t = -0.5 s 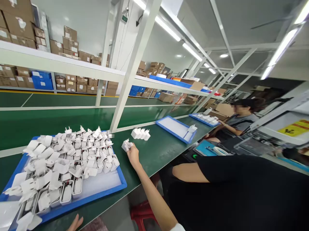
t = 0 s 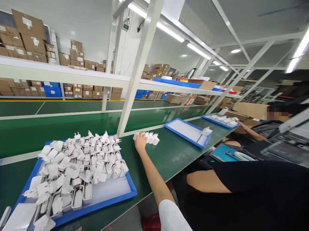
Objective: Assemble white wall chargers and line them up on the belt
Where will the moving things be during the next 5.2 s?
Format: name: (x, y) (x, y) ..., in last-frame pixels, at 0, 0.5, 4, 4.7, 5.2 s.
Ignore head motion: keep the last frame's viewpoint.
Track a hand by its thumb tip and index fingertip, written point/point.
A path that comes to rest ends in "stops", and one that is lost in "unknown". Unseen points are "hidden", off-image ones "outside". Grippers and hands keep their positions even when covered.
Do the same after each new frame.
right hand: (133, 137)/(136, 135) (137, 144)/(136, 142) unknown

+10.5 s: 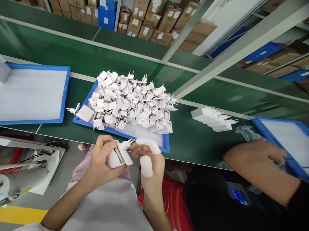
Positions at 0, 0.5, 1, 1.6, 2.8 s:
white wall charger: (118, 156) (118, 154) (118, 156) (111, 147) (119, 142)
left hand: (121, 157)/(119, 148) (118, 153)/(119, 152) (121, 157)/(115, 153) (118, 152)/(107, 146) (117, 135)/(118, 139)
right hand: (136, 149)/(132, 144) (126, 156)/(123, 154) (124, 160)/(119, 159) (112, 155)/(112, 144) (125, 141)/(124, 142)

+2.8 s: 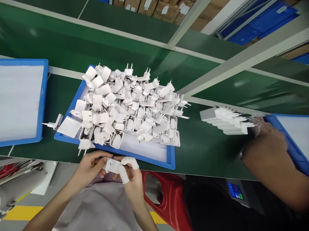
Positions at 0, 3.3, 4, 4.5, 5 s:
white wall charger: (113, 166) (213, 110) (209, 120) stops
white wall charger: hidden hidden hidden (138, 151) (109, 210)
right hand: (120, 164)/(120, 164) (208, 111)/(214, 109) (112, 151)/(123, 133) (133, 157)/(145, 135) (119, 227)/(125, 213)

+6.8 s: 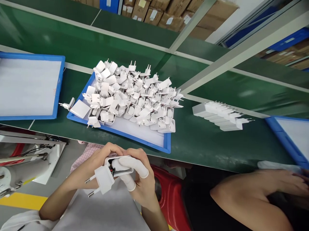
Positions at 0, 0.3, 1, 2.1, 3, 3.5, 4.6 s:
white wall charger: (116, 168) (116, 167) (112, 164) (116, 154) (115, 163) (109, 147) (105, 142)
left hand: (116, 173)/(121, 158) (117, 174)/(121, 154) (112, 170)/(117, 141) (116, 156)/(115, 140) (126, 177)/(121, 147) (110, 152)/(115, 137) (103, 138)/(109, 140)
right hand: (122, 170)/(118, 160) (121, 169)/(116, 158) (117, 165)/(113, 158) (115, 164)/(119, 159) (124, 170)/(123, 174) (109, 149)/(107, 140) (110, 140)/(112, 144)

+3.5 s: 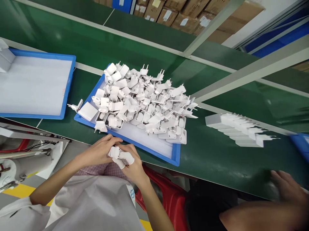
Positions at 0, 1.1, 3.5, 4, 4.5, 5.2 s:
white wall charger: (115, 153) (112, 150) (208, 118) stops
white wall charger: (117, 124) (117, 124) (117, 124) (117, 124) (129, 124) (112, 178)
left hand: (114, 158)/(121, 143) (110, 144)/(114, 146) unknown
right hand: (115, 156)/(114, 147) (116, 147)/(118, 151) (221, 126)/(219, 122) (114, 127)/(126, 118) (125, 128)/(137, 123) (127, 180)/(128, 166)

